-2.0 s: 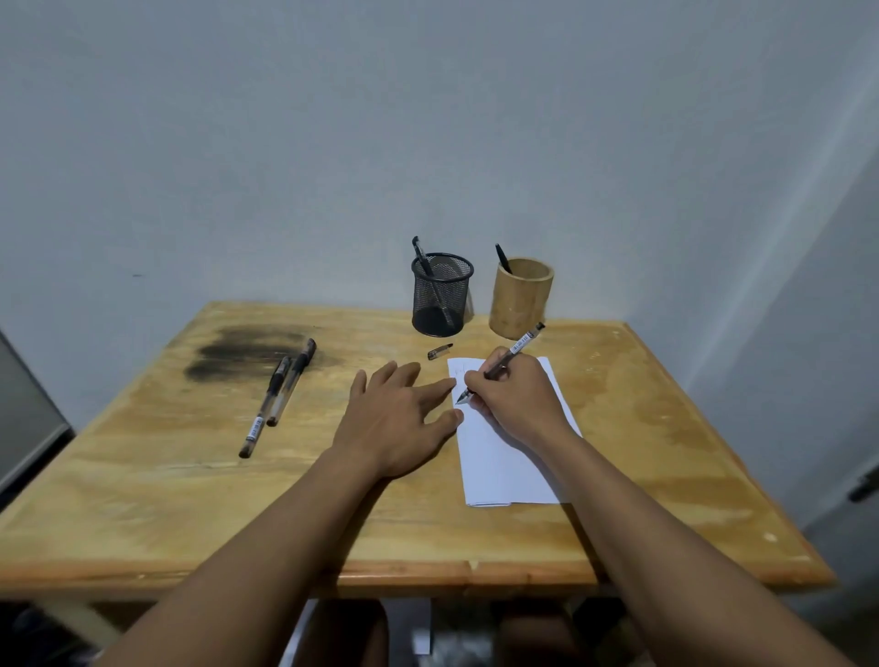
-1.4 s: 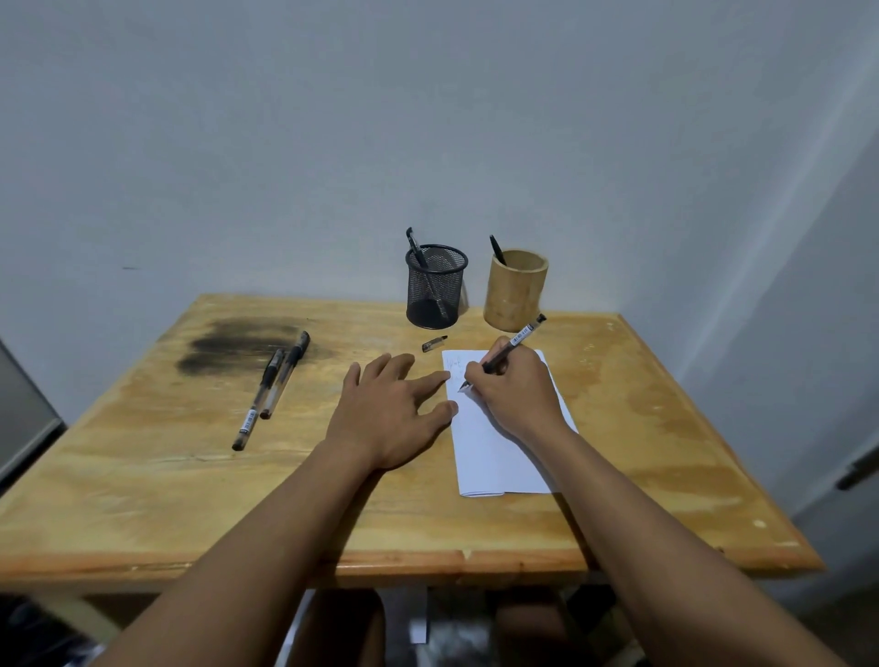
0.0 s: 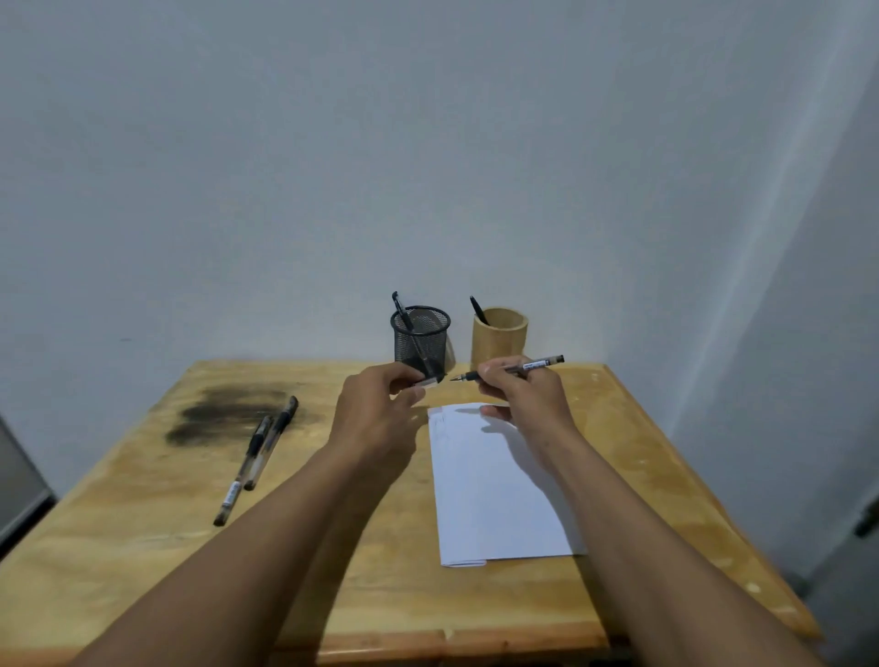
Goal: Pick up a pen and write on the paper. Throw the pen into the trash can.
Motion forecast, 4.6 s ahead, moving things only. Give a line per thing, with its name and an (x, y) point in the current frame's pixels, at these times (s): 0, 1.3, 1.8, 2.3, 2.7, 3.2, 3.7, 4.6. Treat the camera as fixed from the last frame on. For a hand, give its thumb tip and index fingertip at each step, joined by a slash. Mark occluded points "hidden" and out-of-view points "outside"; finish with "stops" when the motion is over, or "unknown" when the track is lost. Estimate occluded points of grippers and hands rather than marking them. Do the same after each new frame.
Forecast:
black gel pen: (508, 370) (481, 363) (517, 369) (720, 422) (794, 556) outside hidden hidden
clear pen cap with black clip: (427, 382) (433, 370) (477, 350) (668, 399) (742, 523) (705, 656) hidden hidden
left hand: (419, 391)/(422, 382) (418, 372)/(429, 368) (475, 353)/(469, 336) (680, 467)/(645, 429) (745, 534)/(697, 470) (750, 540)/(702, 467) (763, 541)/(703, 469) (377, 412)/(354, 392)
right hand: (481, 368)/(481, 368) (487, 359)/(508, 343) (516, 369)/(502, 364) (711, 425)/(702, 417) (783, 556)/(775, 545) outside (773, 604)/(772, 590) (468, 400)/(476, 384)

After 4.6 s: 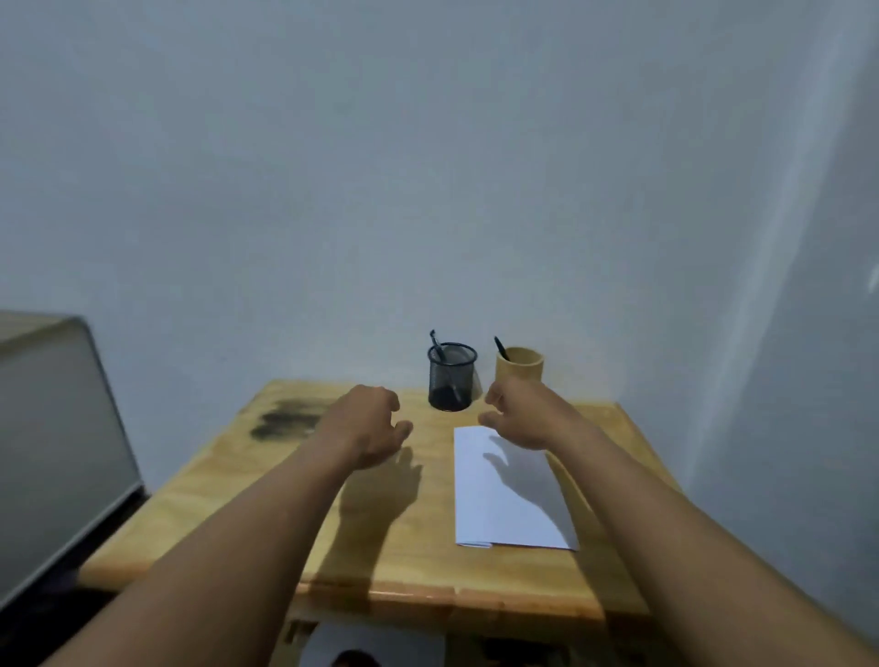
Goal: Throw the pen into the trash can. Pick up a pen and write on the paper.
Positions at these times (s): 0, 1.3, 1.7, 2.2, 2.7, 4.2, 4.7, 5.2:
black gel pen: hidden (350, 448) (422, 381) (507, 378) (497, 386) (507, 424) (498, 437) (500, 437)
clear pen cap with black clip: hidden hidden (423, 417) (462, 386) (454, 391) (453, 422) stops
left hand: (410, 418)/(394, 403) (329, 446)/(325, 449) (390, 388)/(384, 371) (460, 387)/(460, 390) (445, 387)/(454, 402) (458, 467)/(454, 435) (458, 470)/(454, 439) (461, 474)/(454, 439)
right hand: (483, 415)/(491, 405) (365, 437)/(361, 439) (416, 389)/(414, 388) (483, 375)/(483, 379) (476, 380)/(475, 385) (480, 428)/(478, 437) (471, 441)/(476, 452) (472, 444)/(479, 453)

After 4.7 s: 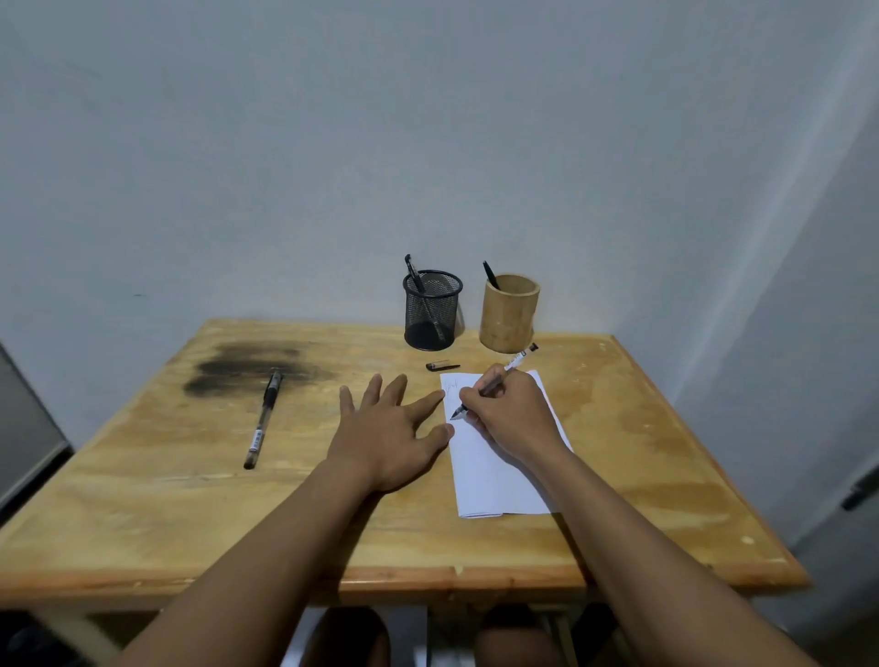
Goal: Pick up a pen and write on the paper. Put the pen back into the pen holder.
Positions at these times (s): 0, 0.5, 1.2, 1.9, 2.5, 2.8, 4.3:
black gel pen: (494, 381) (497, 381) (503, 379) (510, 373) (523, 346) (511, 345) (493, 335)
clear pen cap with black clip: (441, 366) (441, 366) (441, 366) (441, 366) (446, 367) (434, 353) (449, 328)
left hand: (450, 422)/(441, 384) (453, 427)/(442, 385) (452, 427)/(441, 383) (453, 427)/(442, 384) (432, 356)/(429, 357) (421, 356)/(425, 356) (435, 314)/(438, 319)
right hand: (463, 388)/(470, 399) (465, 390)/(474, 401) (473, 387)/(480, 400) (480, 383)/(485, 391) (496, 345)/(492, 354) (490, 342)/(486, 347) (471, 337)/(467, 327)

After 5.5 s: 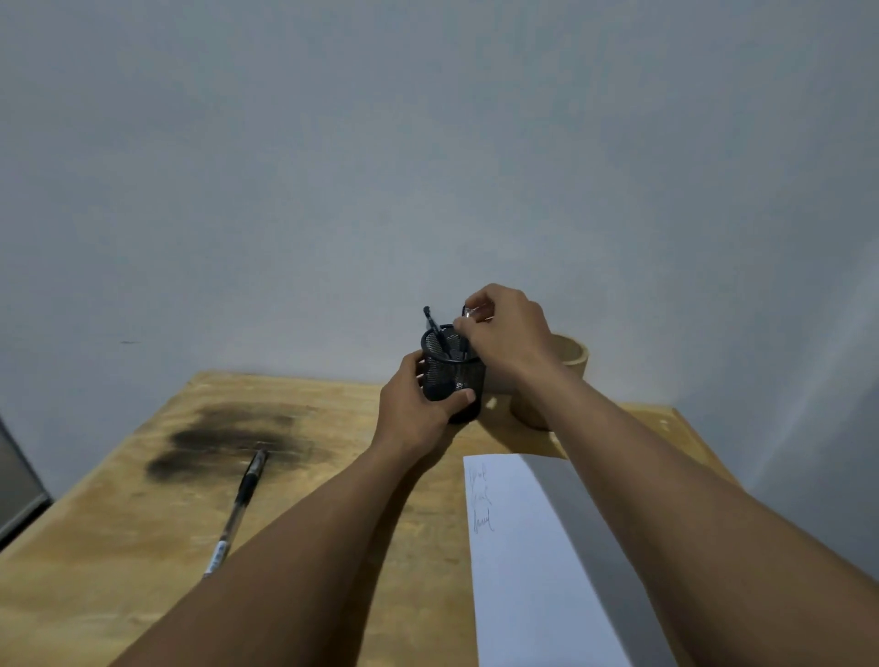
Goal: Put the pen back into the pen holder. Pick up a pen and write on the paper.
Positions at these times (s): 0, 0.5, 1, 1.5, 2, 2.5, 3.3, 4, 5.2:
black gel pen: (235, 514) (235, 514) (234, 525) (274, 460) (502, 415) (544, 437) (575, 446) (542, 490) (544, 504)
clear pen cap with black clip: (257, 462) (257, 462) (252, 479) (345, 465) (452, 449) (472, 442) (420, 442) (447, 449) (443, 463)
left hand: (471, 395)/(436, 357) (355, 441)/(324, 393) (223, 547)/(198, 541) (218, 465)/(193, 429) (442, 454)/(455, 471) (457, 449)/(466, 470) (416, 443)/(426, 450) (431, 437)/(423, 427) (474, 577)/(465, 501)
right hand: (458, 318)/(466, 309) (395, 359)/(399, 339) (261, 488)/(226, 475) (293, 465)/(291, 466) (474, 439)/(465, 431) (506, 435)/(497, 443) (537, 443)/(532, 457) (500, 478)/(496, 491) (498, 512)/(505, 543)

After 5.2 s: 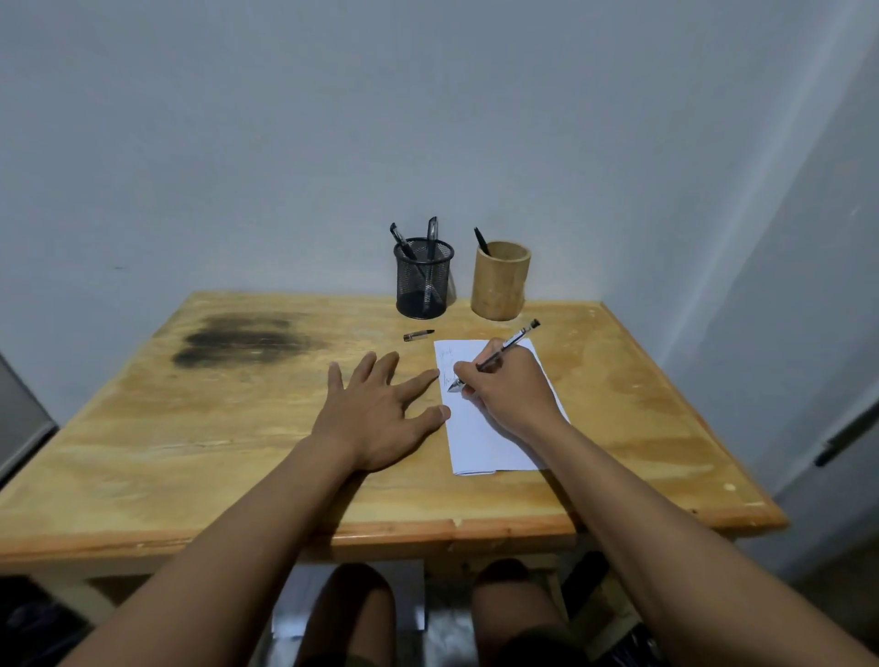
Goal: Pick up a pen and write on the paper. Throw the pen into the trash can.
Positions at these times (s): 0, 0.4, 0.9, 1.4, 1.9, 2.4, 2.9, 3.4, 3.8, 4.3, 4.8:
black gel pen: (494, 356) (502, 356) (510, 350) (534, 317) (526, 295) (527, 287) (519, 288) (522, 282) (601, 288) (772, 430) (729, 562)
clear pen cap with black clip: (418, 334) (418, 334) (418, 334) (421, 331) (449, 300) (470, 292) (463, 288) (472, 282) (554, 277) (731, 400) (709, 542)
left hand: (445, 404)/(437, 364) (446, 405)/(436, 364) (446, 404)/(436, 365) (413, 327)/(410, 324) (441, 307)/(444, 301) (468, 296)/(470, 291) (460, 293)/(465, 287) (464, 283)/(469, 278) (545, 285)/(537, 274) (737, 438)/(686, 405) (749, 450)/(694, 394)
right hand: (461, 364)/(467, 384) (472, 369)/(480, 389) (478, 365)/(487, 381) (504, 317)/(501, 318) (494, 295)/(497, 292) (496, 290)/(499, 288) (489, 290)/(491, 287) (512, 281)/(517, 252) (596, 282)/(582, 276) (764, 425)/(758, 417) (730, 557)/(710, 557)

